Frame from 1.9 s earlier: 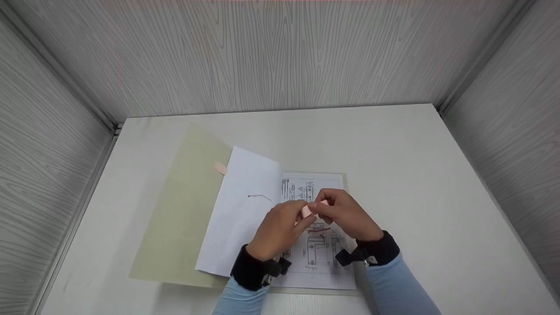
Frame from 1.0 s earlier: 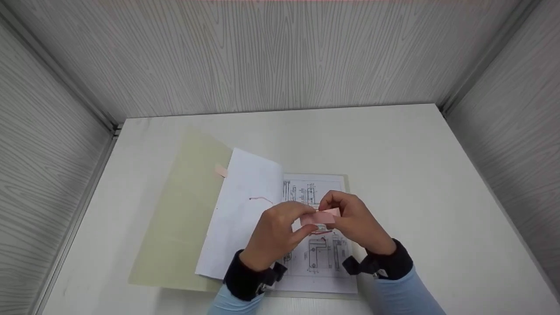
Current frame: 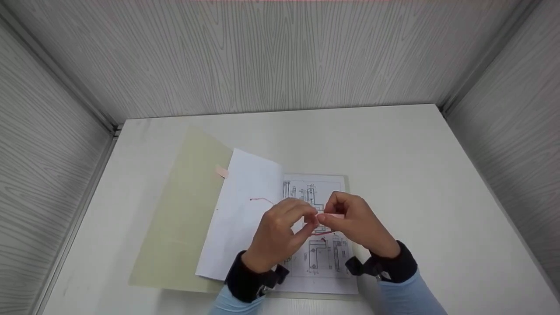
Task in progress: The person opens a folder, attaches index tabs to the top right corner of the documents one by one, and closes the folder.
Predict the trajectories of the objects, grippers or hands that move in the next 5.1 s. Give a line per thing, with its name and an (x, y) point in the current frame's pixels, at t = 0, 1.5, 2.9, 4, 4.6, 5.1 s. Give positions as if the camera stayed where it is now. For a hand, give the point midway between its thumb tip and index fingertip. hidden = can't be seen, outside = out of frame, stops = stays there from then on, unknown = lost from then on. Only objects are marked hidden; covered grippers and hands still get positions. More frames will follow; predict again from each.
pad of pink index tabs: (320, 218) (362, 215) hidden hidden hidden (360, 220)
pink index tab: (327, 216) (302, 208) (323, 221) (322, 217) (322, 220) (341, 200)
left hand: (314, 213) (303, 204) (318, 217) (315, 213) (317, 214) (336, 251)
right hand: (318, 212) (355, 203) (317, 207) (324, 210) (321, 213) (335, 194)

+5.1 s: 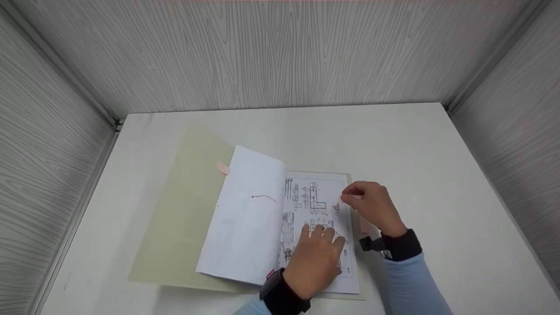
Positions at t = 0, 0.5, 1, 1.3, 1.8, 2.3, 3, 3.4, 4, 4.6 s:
left hand: (338, 250) (341, 267) (343, 264) stops

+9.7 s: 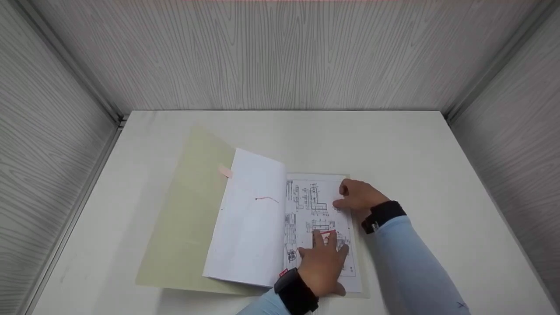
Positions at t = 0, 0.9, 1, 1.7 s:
left hand: (343, 265) (324, 258) (320, 262) (317, 266)
right hand: (333, 195) (339, 214) (337, 219) (334, 208)

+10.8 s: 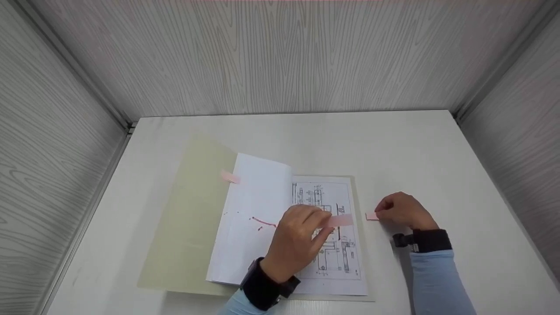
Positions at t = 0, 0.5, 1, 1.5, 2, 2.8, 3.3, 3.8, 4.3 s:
pad of pink index tabs: (374, 216) (373, 234) (370, 239) stops
pink index tab: (339, 220) (340, 220) (339, 219) (339, 219) (337, 219) (340, 216) (347, 205) (352, 201) (343, 205)
left hand: (330, 216) (329, 216) (329, 216) (329, 216) (327, 215) (323, 215) (331, 223) (341, 253) (341, 264)
right hand: (374, 210) (368, 219) (368, 224) (368, 223) (357, 199) (334, 211) (342, 200) (343, 196) (337, 196)

